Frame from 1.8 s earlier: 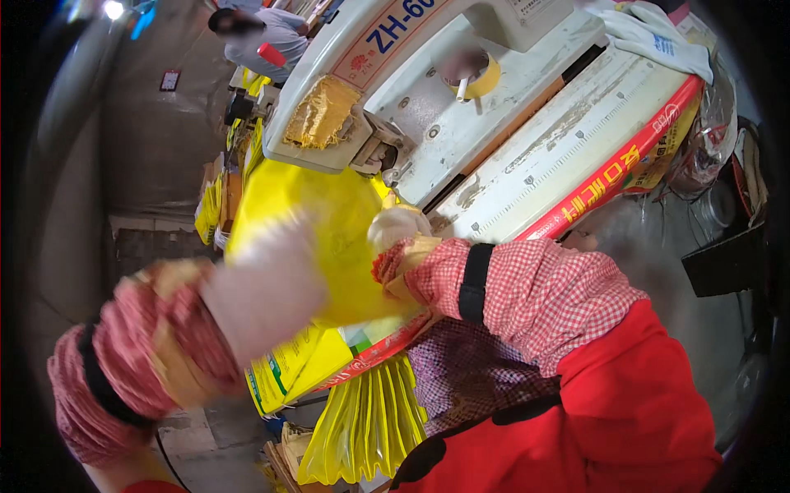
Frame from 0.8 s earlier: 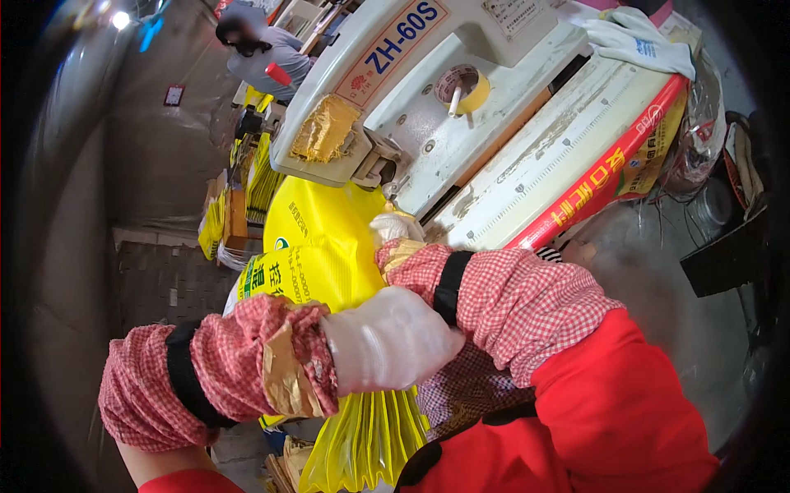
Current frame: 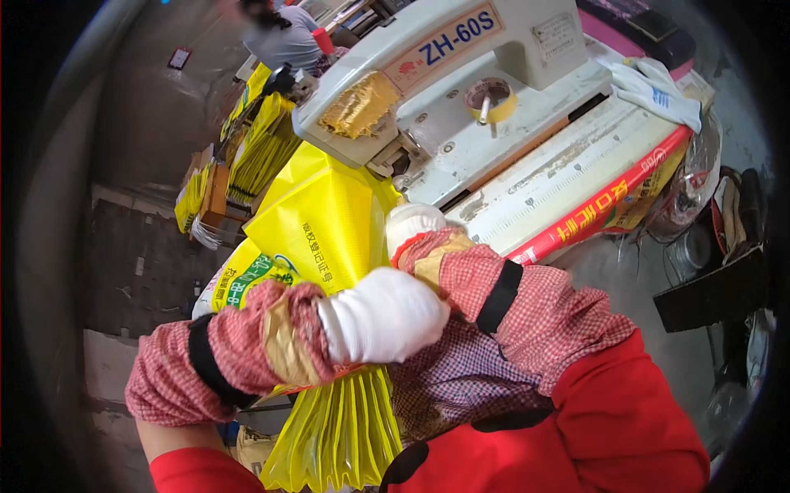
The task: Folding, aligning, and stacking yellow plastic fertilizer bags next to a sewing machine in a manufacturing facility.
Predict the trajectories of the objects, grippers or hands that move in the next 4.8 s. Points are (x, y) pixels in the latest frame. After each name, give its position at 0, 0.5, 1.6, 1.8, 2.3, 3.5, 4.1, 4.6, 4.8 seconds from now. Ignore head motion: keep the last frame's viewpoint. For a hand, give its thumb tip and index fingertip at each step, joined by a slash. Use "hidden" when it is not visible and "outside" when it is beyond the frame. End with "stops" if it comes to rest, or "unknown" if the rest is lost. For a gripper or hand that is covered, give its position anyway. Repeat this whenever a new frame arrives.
yellow plastic fertilizer bag: (309, 240) (254, 199) (226, 273) (240, 292) (263, 368) (246, 402) (222, 398) (319, 457) (320, 449)
left hand: (419, 340)/(419, 332) (356, 191)/(355, 194) (197, 290)/(188, 270) (219, 334)/(210, 314) (343, 428)/(324, 411) (359, 423)/(364, 401) (234, 437)/(235, 428) (429, 466)/(433, 463) (427, 457)/(438, 460)
right hand: (396, 242)/(397, 237) (378, 236)/(377, 211) (399, 213)/(391, 178) (398, 243)/(381, 216) (389, 341)/(376, 330) (384, 261)/(370, 239) (297, 348)/(289, 337) (396, 378)/(402, 374) (396, 365)/(404, 360)

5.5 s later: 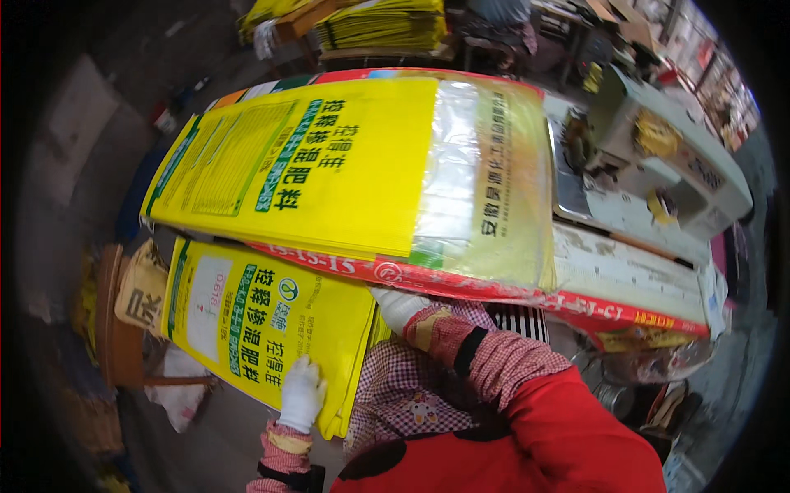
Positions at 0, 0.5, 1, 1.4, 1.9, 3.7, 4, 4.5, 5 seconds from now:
yellow plastic fertilizer bag: (265, 323) (304, 367) stops
yellow plastic fertilizer bag: (302, 160) (300, 160) (302, 171) (299, 171) (319, 176) (313, 179) (348, 205) (350, 214) (340, 212)
left hand: (325, 378)/(317, 364) (441, 202)/(432, 192) (422, 233)/(418, 226) (434, 226)/(424, 227) (331, 169)/(323, 171) outside (543, 30)/(517, 20) (558, 41)/(523, 32) (506, 23)/(496, 21)
right hand: (392, 290)/(372, 270) (422, 341)/(408, 324) (454, 217)/(456, 215) (431, 204)/(431, 210) (419, 195)/(409, 178) (395, 287)/(392, 266) (498, 274)/(501, 247) (551, 260)/(562, 230) (498, 232)/(490, 224)

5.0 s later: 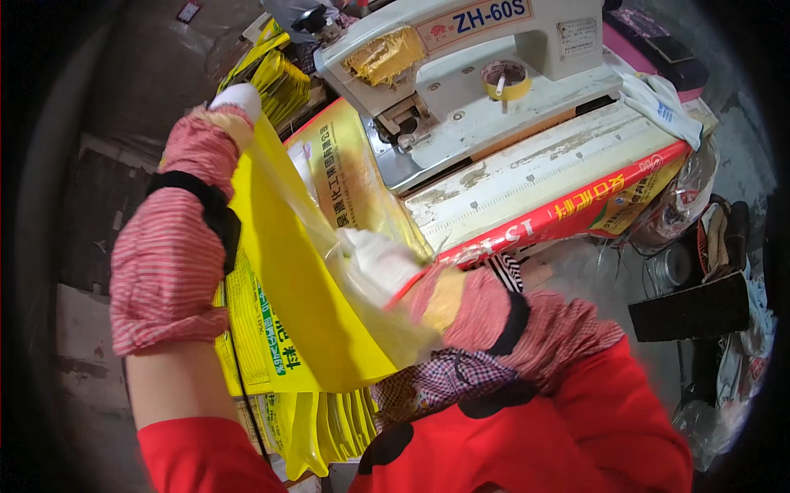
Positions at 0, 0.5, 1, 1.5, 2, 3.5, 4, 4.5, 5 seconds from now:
yellow plastic fertilizer bag: (296, 296) (359, 299) (347, 284) (351, 275) (356, 268) (324, 230) (331, 188) (321, 173) (314, 189)
left hand: (254, 104)/(252, 106) (361, 145)/(366, 137) (366, 151)/(374, 145) (364, 140)/(370, 139) (378, 140)/(380, 136) (367, 213)/(330, 206) (407, 343)/(392, 321) (399, 309)/(386, 290) (384, 324)/(375, 314)
right hand: (336, 258)/(342, 250) (460, 272)/(465, 262) (469, 242)/(452, 240) (454, 271)/(461, 262) (462, 265)/(457, 246) (400, 175)/(397, 170) (420, 293)/(415, 285) (359, 237)/(349, 232) (447, 254)/(430, 252)

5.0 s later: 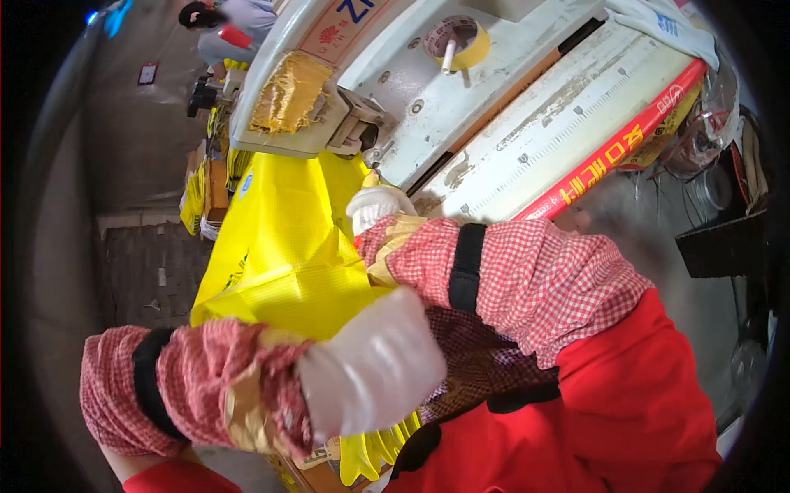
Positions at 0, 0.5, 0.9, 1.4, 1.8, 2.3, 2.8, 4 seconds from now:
yellow plastic fertilizer bag: (290, 253) (308, 252) (286, 225) (271, 247) (221, 229) (191, 375) (241, 360) (269, 434)
left hand: (382, 382)/(372, 374) (396, 389)/(394, 379) (369, 342)/(387, 300) (415, 312)/(413, 306) (335, 174)/(338, 172) (170, 314)/(144, 309) (307, 326)/(300, 311) (352, 414)/(347, 403)
right hand: (457, 259)/(439, 260) (363, 195)/(361, 209) (377, 216)/(372, 215) (392, 212)/(399, 208) (364, 225)/(358, 188) (352, 258)/(352, 248) (406, 271)/(392, 266) (369, 333)/(358, 331)

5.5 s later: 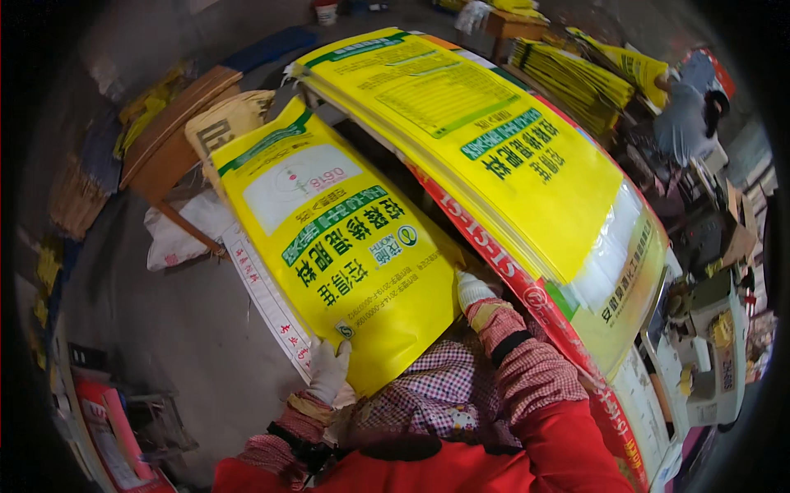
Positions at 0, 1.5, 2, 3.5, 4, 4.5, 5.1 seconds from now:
yellow plastic fertilizer bag: (336, 240) (411, 292) stops
yellow plastic fertilizer bag: (488, 136) (476, 144) (477, 138) (463, 144) (488, 214) (480, 202) (456, 262)
left hand: (343, 341)/(330, 331) (588, 253)/(578, 243) (582, 243)/(583, 237) (665, 147)/(662, 144) (704, 192)/(700, 183) (702, 214)/(697, 203) (668, 235)/(668, 230)
right hand: (447, 275)/(448, 274) (589, 239)/(579, 249) (578, 217)/(578, 211) (494, 279)/(490, 275) (611, 357)/(616, 339) (632, 345)/(626, 330) (631, 332)/(622, 323)

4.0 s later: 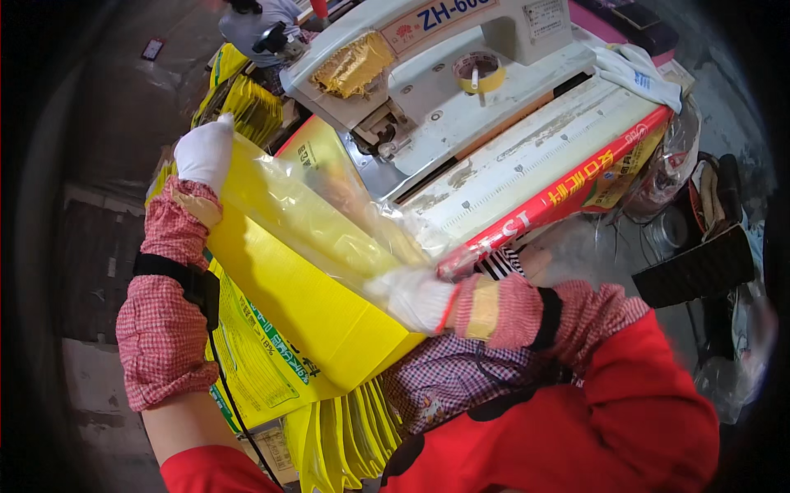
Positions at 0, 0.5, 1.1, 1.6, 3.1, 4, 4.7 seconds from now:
yellow plastic fertilizer bag: (302, 314) (298, 318) (339, 335) (376, 309) (342, 257) (324, 194) (329, 192)
left hand: (223, 128)/(221, 127) (247, 124)/(243, 125) (296, 142)/(295, 137) (356, 155)/(357, 152) (396, 154)/(383, 133) (419, 331)/(402, 313) (433, 353)/(409, 330)
right hand: (373, 293)/(364, 274) (370, 255)/(370, 239) (347, 266)/(347, 263) (463, 261)/(462, 242) (400, 171)/(394, 176) (415, 263)/(420, 260) (413, 248)/(408, 244)

